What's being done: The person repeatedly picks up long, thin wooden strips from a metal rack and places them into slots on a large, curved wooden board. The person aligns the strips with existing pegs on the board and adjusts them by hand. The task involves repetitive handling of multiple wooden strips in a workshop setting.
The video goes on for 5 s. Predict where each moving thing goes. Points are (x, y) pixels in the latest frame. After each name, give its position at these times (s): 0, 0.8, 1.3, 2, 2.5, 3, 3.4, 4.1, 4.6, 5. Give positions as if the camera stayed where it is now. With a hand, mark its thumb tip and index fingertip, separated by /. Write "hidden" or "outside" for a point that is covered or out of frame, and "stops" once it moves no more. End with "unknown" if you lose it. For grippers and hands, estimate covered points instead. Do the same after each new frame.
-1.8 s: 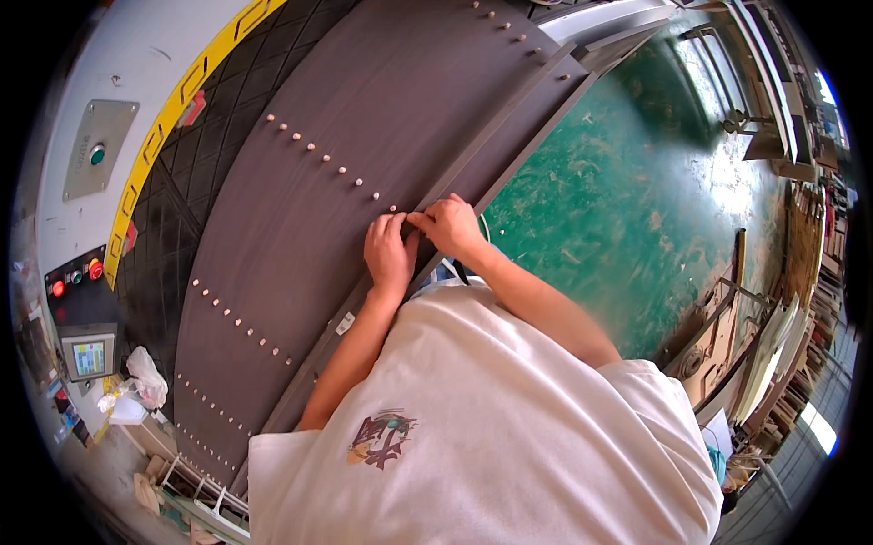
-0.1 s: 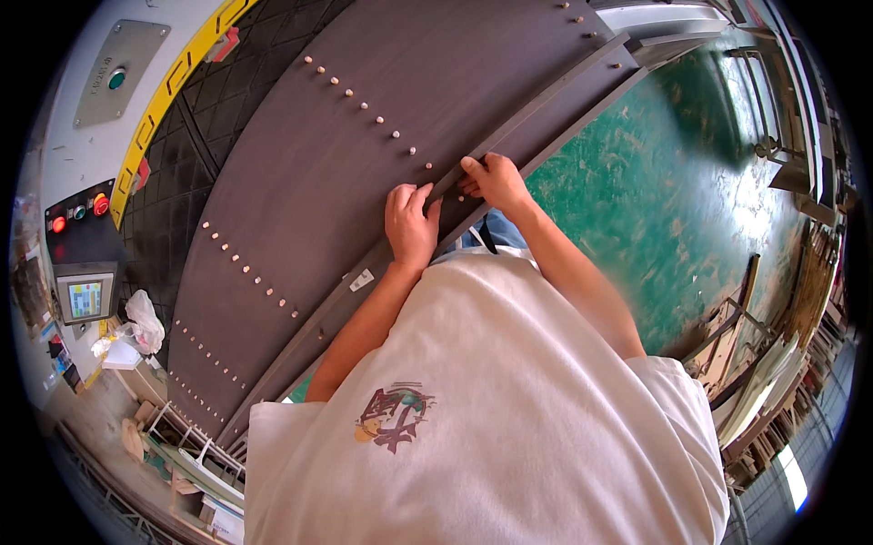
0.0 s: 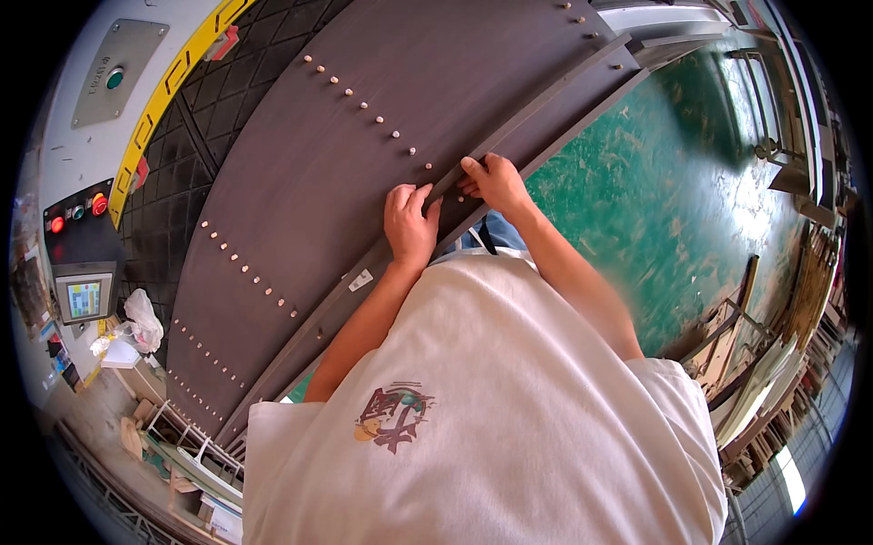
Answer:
long thin dark brown wooden strip: (280, 360) (281, 345) (281, 349) (302, 357) stops
left hand: (437, 198)/(429, 186) (435, 201)/(428, 186) (436, 199)/(429, 186) (474, 175)/(467, 153) (523, 131)/(500, 108) (496, 173)/(481, 178) (487, 159)/(473, 156) (488, 169)/(472, 165) (562, 110)/(555, 100) (619, 77)/(612, 69)
right hand: (465, 159)/(469, 174) (466, 158)/(467, 172) (465, 160)/(466, 172) (562, 121)/(554, 128) (540, 51)/(565, 71) (384, 172)/(421, 152) (386, 223)/(421, 198) (389, 211)/(427, 183) (471, 53)/(515, 47) outside/(614, 14)

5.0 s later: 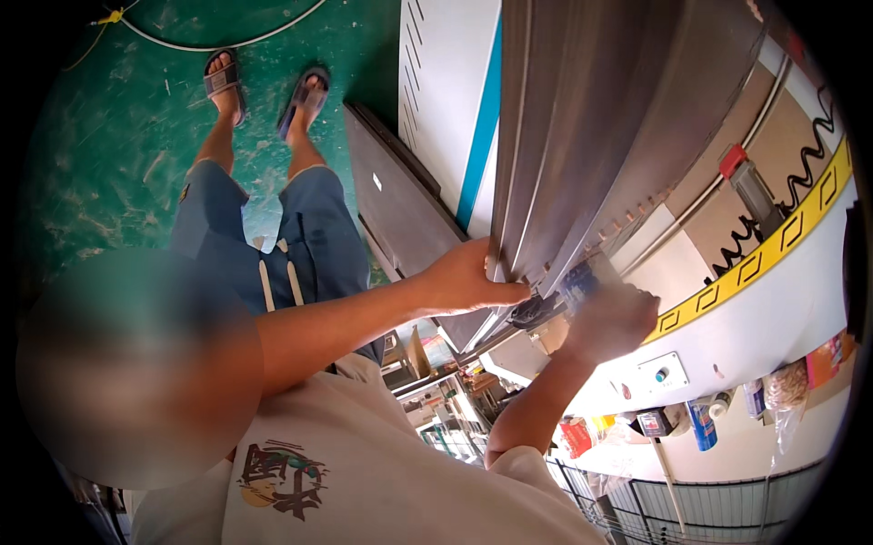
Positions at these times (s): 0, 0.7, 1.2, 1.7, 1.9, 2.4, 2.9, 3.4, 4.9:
left hand: (527, 291)/(519, 270) (530, 289)/(534, 275) (527, 286)/(527, 268) (534, 279)/(529, 241) (575, 174)/(548, 112) unknown
right hand: (661, 298)/(632, 322) (637, 319)/(607, 328) (640, 326)/(606, 331) (654, 291)/(617, 306) (771, 271)/(721, 291) unknown

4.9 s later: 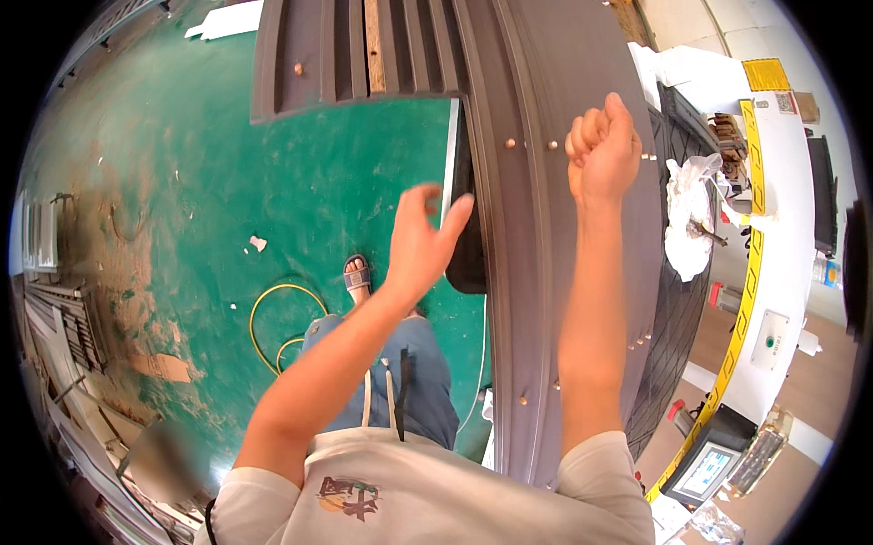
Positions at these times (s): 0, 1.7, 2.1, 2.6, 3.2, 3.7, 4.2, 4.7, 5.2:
left hand: (468, 208)/(439, 195) outside/(274, 17) (266, 37)/(261, 58) (243, 110)/(251, 120) (452, 375)/(451, 361) (502, 439)/(492, 437) (498, 479)/(490, 474) (508, 493)/(496, 488) (503, 483)/(494, 478)
right hand: (607, 105)/(604, 151) outside outside/(550, 6) (567, 133)/(549, 167) (574, 372)/(554, 383) (555, 481)/(539, 488) (540, 540)/(528, 541) (536, 542)/(525, 544) outside

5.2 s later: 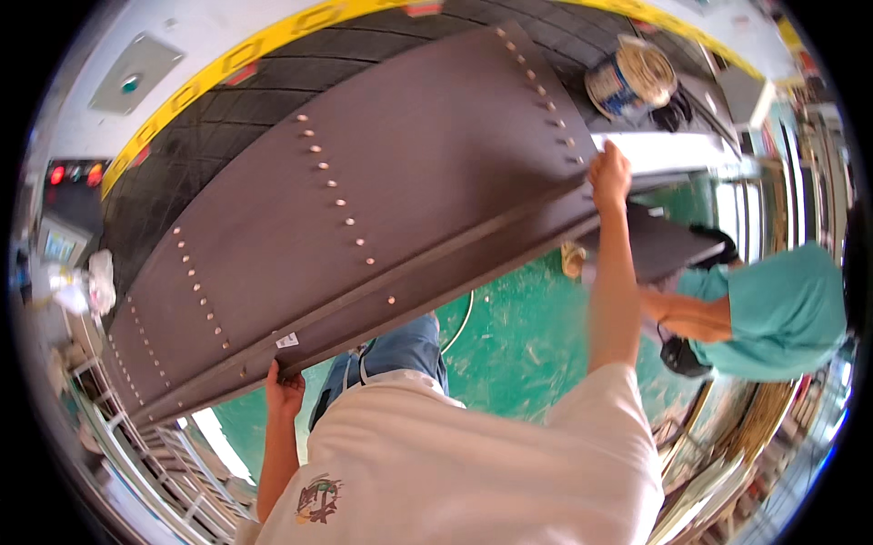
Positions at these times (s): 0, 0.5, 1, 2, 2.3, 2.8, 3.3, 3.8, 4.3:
left hand: (274, 359)/(284, 357) (298, 389)/(309, 396) (316, 452)/(320, 450) (339, 473)/(339, 469) (306, 508)/(312, 505) (310, 523)/(313, 520) (294, 537)/(297, 536) (264, 543)/(266, 543) (251, 522)/(253, 521)
right hand: (608, 140)/(603, 156) (337, 223)/(360, 238) (165, 372)/(168, 371) (254, 492)/(252, 486) (238, 453)/(236, 447) (231, 476)/(231, 473) (231, 508)/(232, 506) (218, 500)/(219, 499) (208, 483)/(211, 481)

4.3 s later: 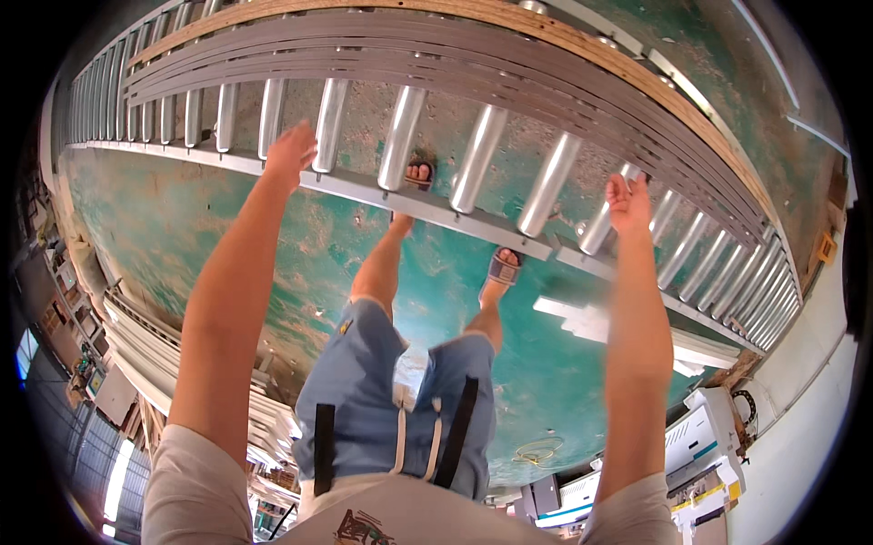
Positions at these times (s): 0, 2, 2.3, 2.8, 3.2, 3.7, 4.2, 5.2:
long thin dark brown wooden strip: (457, 93) outside outside outside outside (592, 535) (605, 536) (631, 520)
left hand: (306, 129)/(312, 131) outside outside/(666, 543) (657, 535)/(657, 530) outside (612, 541)/(612, 538) (616, 538)/(615, 534) (641, 524)/(641, 521)
right hand: (643, 176)/(629, 178) outside outside outside outside outside (578, 544)/outside (600, 536)/(601, 534)

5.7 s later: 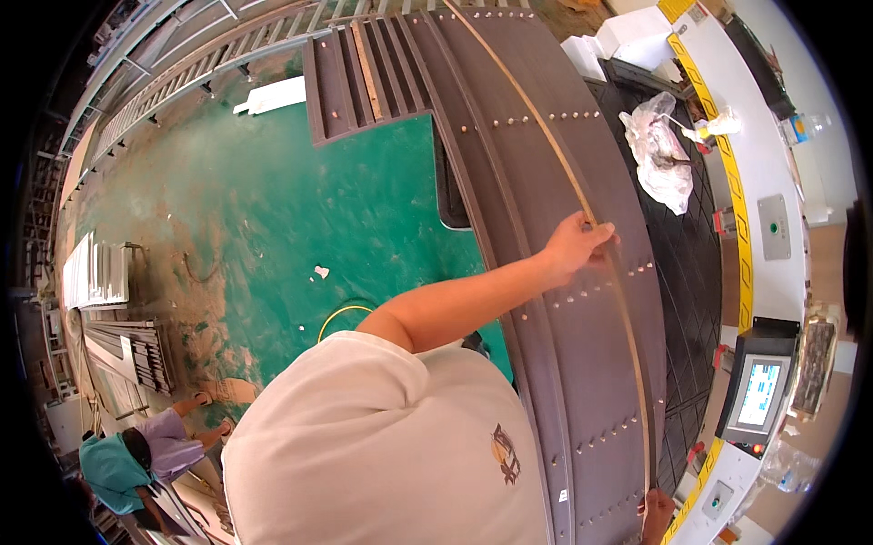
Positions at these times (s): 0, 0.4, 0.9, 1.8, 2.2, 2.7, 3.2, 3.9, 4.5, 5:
long thin dark brown wooden strip: (630, 334) (631, 337) (628, 339) (617, 362) (591, 372) (581, 376) (578, 381) (573, 383) (566, 383) (558, 379)
left hand: (611, 224)/(607, 226) (609, 224)/(606, 226) (605, 230)/(604, 234) (586, 240)/(588, 252) (536, 191)/(518, 200) (495, 103)/(492, 86) (487, 115)/(493, 105) (482, 109)/(488, 100) (486, 100)/(482, 88) (492, 111)/(479, 88)
right hand: (651, 493)/(647, 496) (656, 485)/(649, 500) (653, 486)/(650, 495) (625, 489)/(637, 484) (600, 479)/(610, 474) (586, 467)/(594, 463) (580, 467)/(589, 464) (578, 463)/(584, 460) (571, 465)/(578, 459) (569, 460)/(579, 451)

